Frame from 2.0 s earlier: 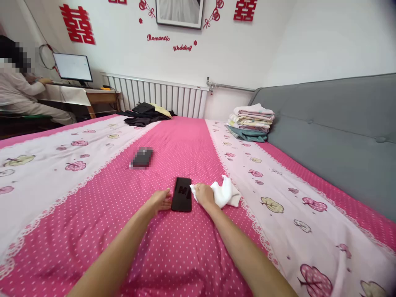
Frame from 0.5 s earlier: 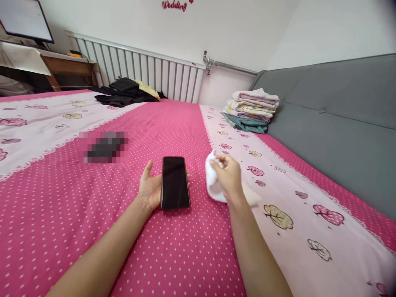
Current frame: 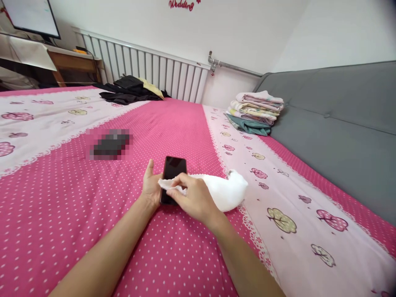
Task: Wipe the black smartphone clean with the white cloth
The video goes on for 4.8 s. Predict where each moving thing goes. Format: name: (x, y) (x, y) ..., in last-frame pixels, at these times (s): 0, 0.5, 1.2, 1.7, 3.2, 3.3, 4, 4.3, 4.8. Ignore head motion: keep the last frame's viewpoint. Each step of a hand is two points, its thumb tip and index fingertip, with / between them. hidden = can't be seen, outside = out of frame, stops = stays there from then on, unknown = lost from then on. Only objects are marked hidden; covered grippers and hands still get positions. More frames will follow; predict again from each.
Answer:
black smartphone: (174, 175) (169, 173) (174, 173) (175, 173) (176, 171) (176, 171) (175, 167) (175, 181) (175, 207)
white cloth: (213, 190) (206, 191) (197, 194) (196, 196) (194, 188) (191, 190) (188, 187) (184, 187) (189, 185)
left hand: (155, 162)/(185, 166) (149, 162)/(181, 166) (156, 163)/(190, 167) (158, 161)/(192, 165) (164, 161)/(193, 170) (164, 161)/(193, 170) (165, 162)/(188, 172) (167, 162)/(180, 166) (177, 171)/(188, 172)
right hand: (171, 190)/(171, 189) (152, 215)/(152, 189) (201, 183)/(183, 179) (195, 195)/(199, 184) (194, 205)/(183, 206) (212, 200)/(200, 194) (195, 211)/(185, 183) (189, 199)/(181, 162) (198, 170)/(188, 160)

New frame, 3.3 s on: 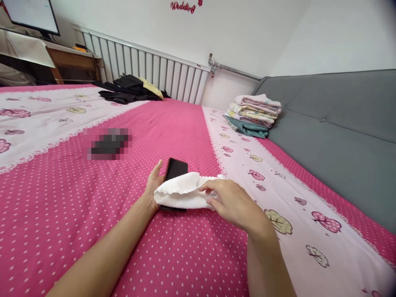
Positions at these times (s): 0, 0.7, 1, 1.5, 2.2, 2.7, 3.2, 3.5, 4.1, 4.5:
black smartphone: (176, 172) (175, 168) (174, 181) (173, 207) (181, 192) (175, 182) (176, 185) (173, 162) (177, 161) (182, 210)
white cloth: (191, 191) (187, 187) (184, 188) (188, 185) (226, 169) (224, 182) (222, 194) (205, 190) (203, 191) (215, 188)
left hand: (164, 161)/(192, 170) (165, 162)/(187, 172) (167, 163)/(180, 166) (176, 171)/(188, 173) (176, 167)/(196, 182) (158, 160)/(185, 167) (162, 163)/(189, 170) (160, 164)/(176, 166) (159, 167)/(174, 162) (176, 165)/(200, 166)
right hand: (211, 201)/(199, 195) (194, 211)/(184, 183) (188, 199)/(181, 163) (198, 170)/(188, 160) (248, 156)/(244, 157) unknown

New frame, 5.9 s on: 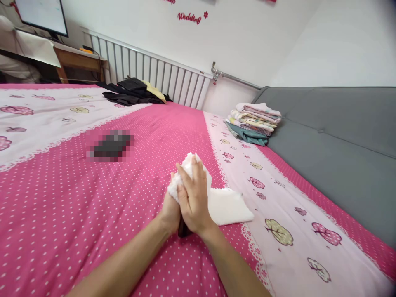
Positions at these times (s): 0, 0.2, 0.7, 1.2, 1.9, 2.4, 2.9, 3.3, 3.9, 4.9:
black smartphone: (183, 227) (194, 222) (192, 214) (161, 168) (181, 160) (187, 242) (191, 224) (180, 208) (166, 168) (192, 221)
white cloth: (214, 200) (223, 200) (223, 201) (205, 203) (205, 204) (228, 203) (225, 203) (216, 201) (197, 203) (224, 202)
left hand: (176, 177)/(189, 169) (196, 182)/(215, 184) (198, 190)/(207, 179) (144, 160)/(175, 164) (161, 171)/(177, 163) (203, 196)/(213, 188) (196, 190)/(210, 185) (169, 169)/(193, 168) (146, 192)/(148, 171) (188, 181)/(208, 177)
right hand: (181, 185)/(177, 164) (201, 174)/(199, 158) (203, 171)/(208, 157) (165, 195)/(171, 173) (170, 194)/(171, 167) (209, 175)/(203, 159) (206, 171)/(204, 156) (182, 181)/(190, 160) (147, 217)/(147, 186) (197, 175)/(192, 165)

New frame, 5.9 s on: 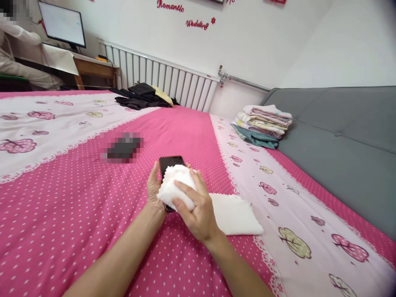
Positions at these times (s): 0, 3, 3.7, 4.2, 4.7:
black smartphone: (170, 164) hidden (203, 234) (208, 225) (195, 204)
white cloth: (217, 210) (203, 207) (242, 211) (220, 186) (232, 206)
right hand: (174, 201)/(176, 180) (165, 213)/(156, 193) (215, 182)/(208, 172) (227, 176)/(221, 189) (207, 179)/(207, 167)

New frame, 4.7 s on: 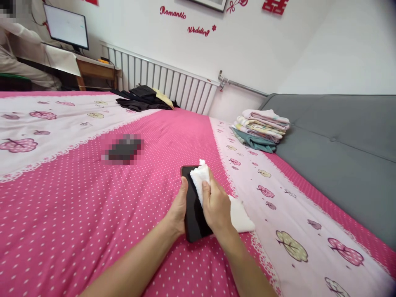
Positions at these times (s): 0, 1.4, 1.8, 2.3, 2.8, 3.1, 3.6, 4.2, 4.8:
black smartphone: (195, 206) (172, 174) (184, 196) (204, 236) (193, 205) (178, 195) (168, 173) (181, 169) (196, 227)
white cloth: (231, 209) (200, 211) (216, 210) (235, 210) (231, 209) (223, 209) (206, 210) (209, 211) (228, 210)
left hand: (185, 177)/(209, 184) (169, 200)/(173, 191) unknown
right hand: (207, 181)/(207, 170) (163, 216)/(152, 198) (185, 198)/(179, 179) (210, 179)/(204, 169) (207, 179)/(205, 165) (195, 186)/(190, 174) (168, 212)/(156, 199) (173, 205)/(165, 185) (200, 185)/(197, 166)

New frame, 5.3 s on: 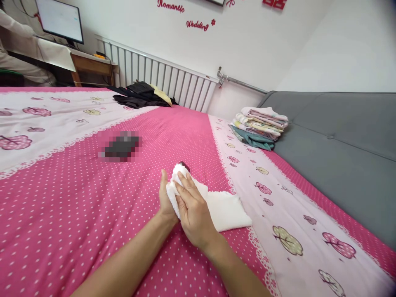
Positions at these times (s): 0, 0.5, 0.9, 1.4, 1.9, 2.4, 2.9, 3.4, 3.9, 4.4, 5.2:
black smartphone: (185, 167) (167, 174) (165, 172) (168, 186) (168, 185) (169, 180) (172, 186) (180, 200) (190, 207) (180, 218) (195, 229)
white cloth: (212, 207) (202, 206) (210, 207) (215, 207) (216, 206) (215, 205) (216, 205) (219, 205) (227, 206) (215, 204) (224, 201)
left hand: (165, 170)/(185, 175) (157, 166)/(171, 179) (153, 164)/(179, 168) (159, 164)/(183, 169) (160, 165)/(184, 171) (162, 165)/(185, 169) (166, 165)/(188, 172) (173, 166)/(197, 170) (186, 172)/(210, 183) (174, 168)/(196, 169) (196, 183)/(209, 179)
right hand: (178, 197)/(172, 180) (163, 211)/(152, 195) (182, 195)/(175, 178) (190, 188)/(184, 174) (189, 187)/(184, 174) (187, 188)/(183, 174) (188, 186)/(187, 172) (193, 183)/(192, 169) (206, 176)/(205, 164) (181, 192)/(187, 168) (188, 189)/(187, 173)

